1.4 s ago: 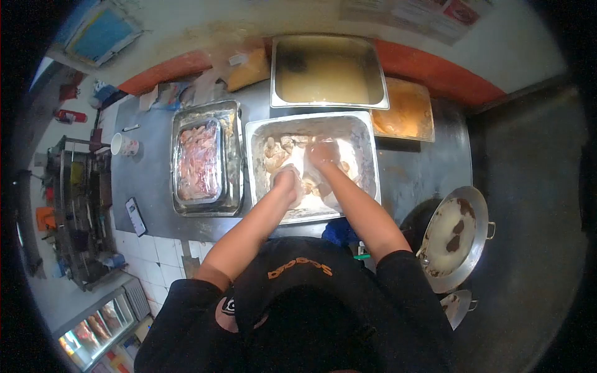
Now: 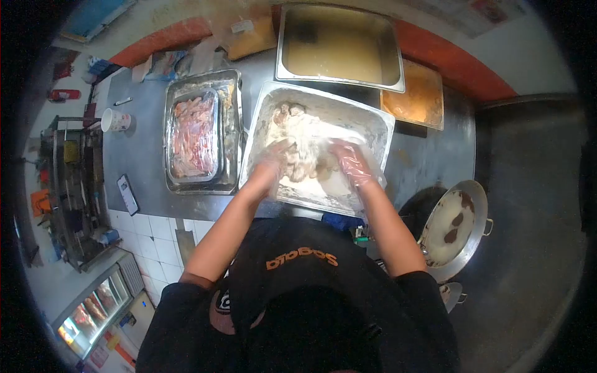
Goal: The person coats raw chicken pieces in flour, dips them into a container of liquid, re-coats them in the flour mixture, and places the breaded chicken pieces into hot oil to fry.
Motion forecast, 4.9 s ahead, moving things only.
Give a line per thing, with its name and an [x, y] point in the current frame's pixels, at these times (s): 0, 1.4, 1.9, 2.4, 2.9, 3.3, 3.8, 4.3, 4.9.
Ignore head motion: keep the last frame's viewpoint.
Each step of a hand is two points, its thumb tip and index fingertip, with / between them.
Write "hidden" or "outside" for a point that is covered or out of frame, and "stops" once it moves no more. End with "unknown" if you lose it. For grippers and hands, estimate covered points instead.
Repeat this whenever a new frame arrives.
left hand: [285, 152]/[291, 145] [298, 137]/[305, 144] [296, 137]/[294, 127] [296, 156]/[294, 147] [299, 129]/[291, 117] [311, 128]/[291, 117] [313, 150]/[313, 146] [303, 146]/[297, 125] [310, 132]/[295, 117]
right hand: [334, 145]/[325, 145] [309, 138]/[311, 138] [313, 135]/[321, 135] [323, 157]/[324, 161] [337, 127]/[338, 124] [316, 127]/[323, 119] [316, 145]/[326, 143] [324, 141]/[329, 131] [311, 119]/[318, 115]

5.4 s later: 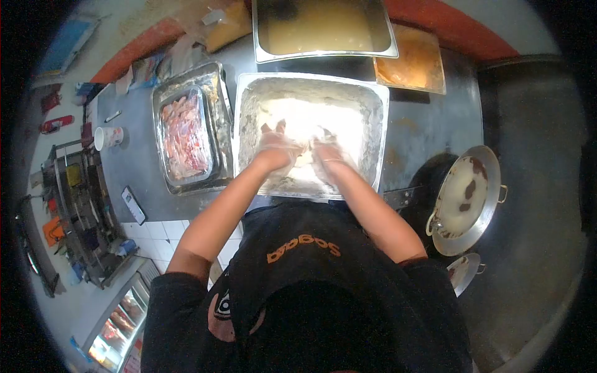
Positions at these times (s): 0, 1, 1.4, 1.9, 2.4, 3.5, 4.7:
left hand: [299, 148]/[293, 127] [286, 113]/[277, 112] [289, 126]/[276, 110] [291, 121]/[284, 118] [295, 117]/[278, 107] [296, 127]/[285, 111] [295, 119]/[294, 117]
right hand: [316, 135]/[323, 133] [292, 108]/[308, 103] [335, 121]/[332, 112] [311, 119]/[315, 118] [292, 115]/[297, 104] [319, 125]/[323, 110] [314, 114]/[331, 103]

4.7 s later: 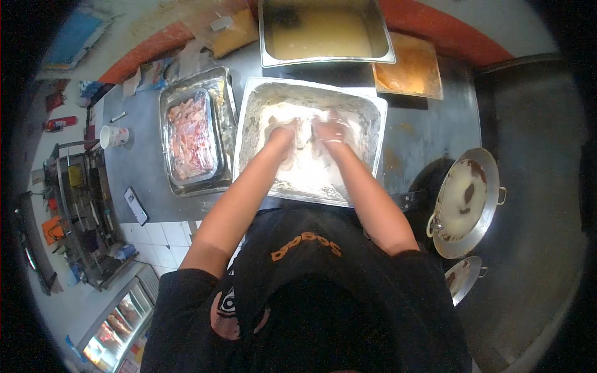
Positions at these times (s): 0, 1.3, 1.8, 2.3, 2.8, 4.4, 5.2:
flour-coated chicken piece: hidden hidden hidden hidden [348, 133] [328, 135] [338, 135]
flour-coated chicken piece: hidden hidden hidden hidden [291, 112] [306, 137] [281, 127]
left hand: [298, 122]/[297, 121] [294, 138]/[288, 120] [289, 121]/[284, 114] [290, 125]/[286, 113] [302, 117]/[300, 116] [303, 137]/[300, 129] [292, 131]/[290, 127]
right hand: [316, 118]/[332, 108] [318, 129]/[322, 108] [325, 133]/[333, 121] [324, 138]/[335, 125] [334, 128]/[336, 126] [327, 133]/[328, 128] [331, 135]/[331, 128]

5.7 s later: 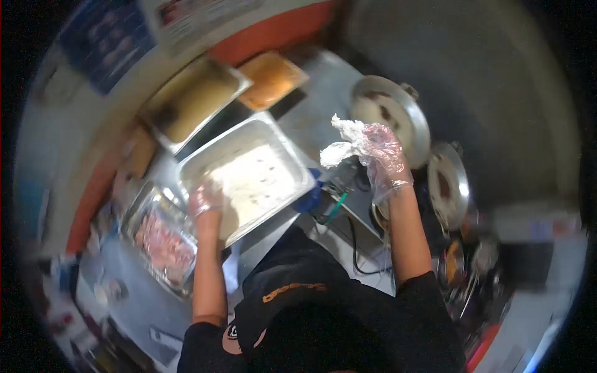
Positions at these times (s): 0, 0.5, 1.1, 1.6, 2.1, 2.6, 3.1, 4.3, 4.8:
flour-coated chicken piece: [343, 142] [462, 214] [452, 201] [468, 203] [468, 203] hidden hidden hidden hidden
flour-coated chicken piece: [210, 186] [216, 189] [318, 166] [454, 186] [450, 189] hidden hidden hidden hidden
flour-coated chicken piece: hidden hidden hidden hidden hidden hidden hidden [257, 163] [387, 140]
flour-coated chicken piece: hidden hidden hidden hidden hidden hidden hidden [218, 186] [197, 194]
left hand: [218, 191]/[209, 184] [221, 192]/[205, 186] [318, 167]/[313, 152] [452, 191]/[452, 185] [447, 180]/[449, 175] [277, 172]/[270, 168] [211, 184]/[207, 181] [226, 184]/[224, 183] [201, 194]/[199, 187]
right hand: [366, 146]/[367, 131] [468, 211]/[469, 209] [458, 201]/[457, 200] [480, 263]/[477, 259] [451, 284]/[448, 281] [369, 187]/[363, 174] [260, 165]/[262, 163] [250, 165]/[252, 166] [396, 143]/[397, 137]

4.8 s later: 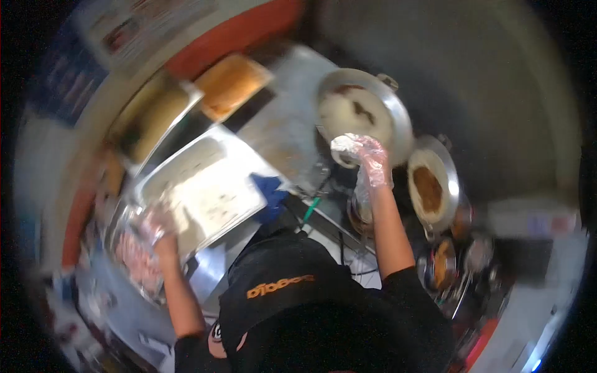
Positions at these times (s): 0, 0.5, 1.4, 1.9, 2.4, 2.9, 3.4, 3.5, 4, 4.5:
flour-coated chicken piece: [344, 146] [427, 205] [437, 207] hidden hidden hidden hidden hidden hidden hidden
flour-coated chicken piece: [157, 214] [233, 176] [433, 176] hidden hidden hidden hidden hidden hidden hidden
flour-coated chicken piece: hidden hidden hidden hidden hidden hidden [198, 201] [198, 199] [183, 203] [177, 196]
left hand: [161, 215]/[159, 207] [245, 176]/[239, 169] [433, 180]/[432, 178] [386, 167]/[399, 153] [186, 214]/[186, 209] [213, 211]/[210, 210] [203, 207]/[200, 201] [203, 205]/[200, 199] [193, 203]/[191, 201] [189, 193]/[189, 192]
right hand: [355, 149]/[358, 141] [433, 200]/[433, 202] [404, 328]/[401, 326] [429, 251]/[430, 242] [231, 193]/[227, 188] [220, 198]/[218, 185] [212, 189]/[205, 180] [214, 185]/[207, 177] [209, 183]/[203, 178] [203, 182]/[201, 179]

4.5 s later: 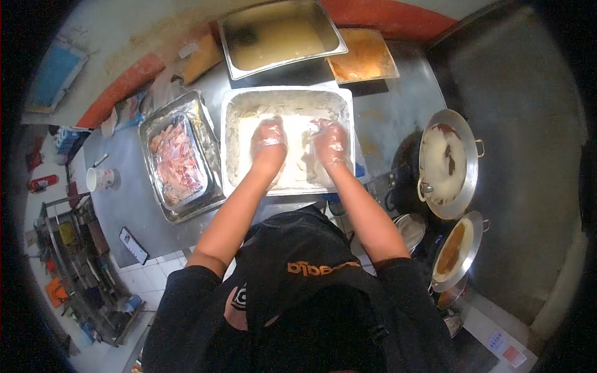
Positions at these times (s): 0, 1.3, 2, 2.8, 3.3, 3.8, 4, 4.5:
flour-coated chicken piece: [318, 131] [454, 282] [473, 304] hidden hidden hidden hidden hidden
flour-coated chicken piece: [272, 127] [363, 167] [469, 269] hidden hidden hidden hidden hidden
left hand: [290, 132]/[287, 131] [368, 172]/[367, 165] [464, 274]/[464, 273] [462, 265]/[465, 266] [409, 235]/[407, 230] [386, 239]/[383, 232] [374, 221]/[371, 218] [371, 229]/[368, 226]
right hand: [308, 131]/[308, 127] [455, 281]/[456, 281] [452, 340]/[455, 338] [365, 312]/[366, 309] [385, 281]/[382, 280] [384, 281]/[381, 282] [386, 286]/[385, 288] [387, 286]/[387, 289]

